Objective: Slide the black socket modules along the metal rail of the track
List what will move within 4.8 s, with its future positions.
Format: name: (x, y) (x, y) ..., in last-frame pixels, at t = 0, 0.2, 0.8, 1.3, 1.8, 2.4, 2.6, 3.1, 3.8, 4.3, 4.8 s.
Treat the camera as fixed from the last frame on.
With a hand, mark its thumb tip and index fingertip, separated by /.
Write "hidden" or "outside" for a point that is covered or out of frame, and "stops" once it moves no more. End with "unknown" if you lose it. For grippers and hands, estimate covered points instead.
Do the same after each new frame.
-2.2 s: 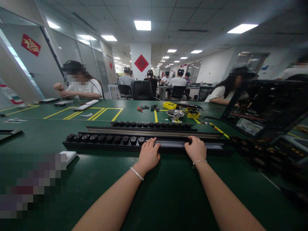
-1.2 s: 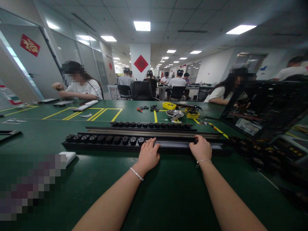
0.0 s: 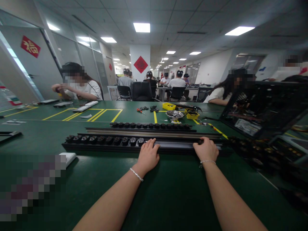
black socket module: (202, 142) (204, 142) (207, 142) (211, 143) (212, 143) (216, 144) (217, 144) (218, 144) (221, 145) (222, 145) (224, 145)
right hand: (197, 143)/(201, 139) (199, 143)/(203, 140) (202, 143)/(207, 140) (206, 144)/(212, 142) (206, 144)/(212, 141) (210, 144)/(216, 142) (212, 145)/(217, 142) (213, 144)/(219, 142) (215, 144)/(221, 143) (216, 145)/(223, 143) (218, 145)/(226, 143)

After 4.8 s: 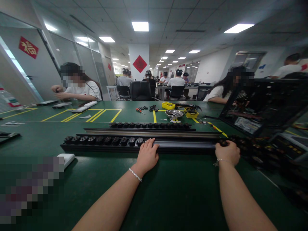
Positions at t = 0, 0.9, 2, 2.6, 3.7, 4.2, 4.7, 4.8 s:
black socket module: (224, 144) (228, 145) (232, 146) (234, 146) (243, 147) hidden hidden hidden
right hand: (217, 144)/(226, 142) (218, 143)/(228, 143) (224, 144)/(231, 144) (225, 143)/(232, 144) (235, 144)/(242, 145) unknown

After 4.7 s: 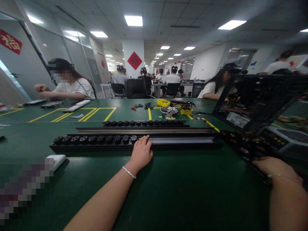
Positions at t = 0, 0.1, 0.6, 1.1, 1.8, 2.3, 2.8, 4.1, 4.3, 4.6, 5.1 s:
black socket module: (134, 138) (134, 138) (134, 138) (135, 138) (136, 139) (136, 139) (137, 139) (141, 138) (141, 139) (143, 139) (144, 139)
right hand: (251, 159)/(257, 163) (250, 160)/(252, 163) (246, 154)/(254, 152) (183, 143)/(181, 140) (175, 146)/(173, 139) (176, 147)/(174, 140) (177, 148)/(173, 140) (176, 148)/(173, 140) (172, 149)/(168, 141) (158, 150)/(152, 142) (154, 150)/(147, 143)

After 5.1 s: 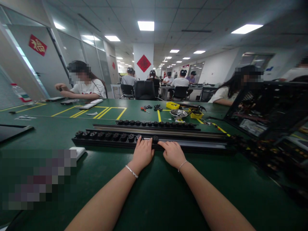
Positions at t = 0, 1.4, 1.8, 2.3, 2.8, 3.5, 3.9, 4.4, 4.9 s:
black socket module: (155, 139) (158, 140) (159, 140) (161, 140) (163, 140) (166, 140) (166, 140) stops
right hand: (166, 151)/(158, 144) (169, 151)/(161, 144) (170, 151)/(162, 144) (173, 151)/(164, 144) (174, 151)/(166, 144) (177, 151)/(169, 144) (178, 151)/(169, 144) stops

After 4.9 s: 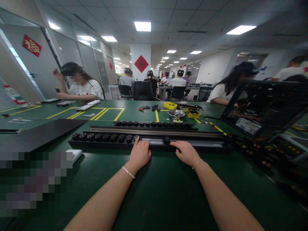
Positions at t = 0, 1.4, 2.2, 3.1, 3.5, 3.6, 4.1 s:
black socket module: (167, 141) (170, 140) (172, 140) (175, 140) (176, 141) (176, 141) (178, 140)
right hand: (177, 150)/(170, 144) (182, 149)/(173, 145) (183, 149)/(174, 145) (185, 149)/(177, 145) (187, 149)/(179, 146) (186, 147)/(180, 146) (175, 141)/(178, 134)

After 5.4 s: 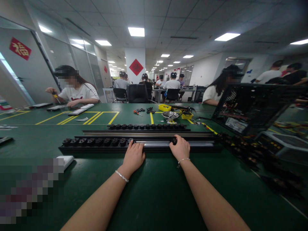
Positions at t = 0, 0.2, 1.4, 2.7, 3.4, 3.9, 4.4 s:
black socket module: (175, 141) (176, 141) (179, 141) (181, 141) (183, 141) stops
right hand: (173, 142)/(174, 136) (173, 142)/(174, 136) (177, 143)/(178, 136) (179, 143)/(179, 136) (181, 143)/(181, 137) stops

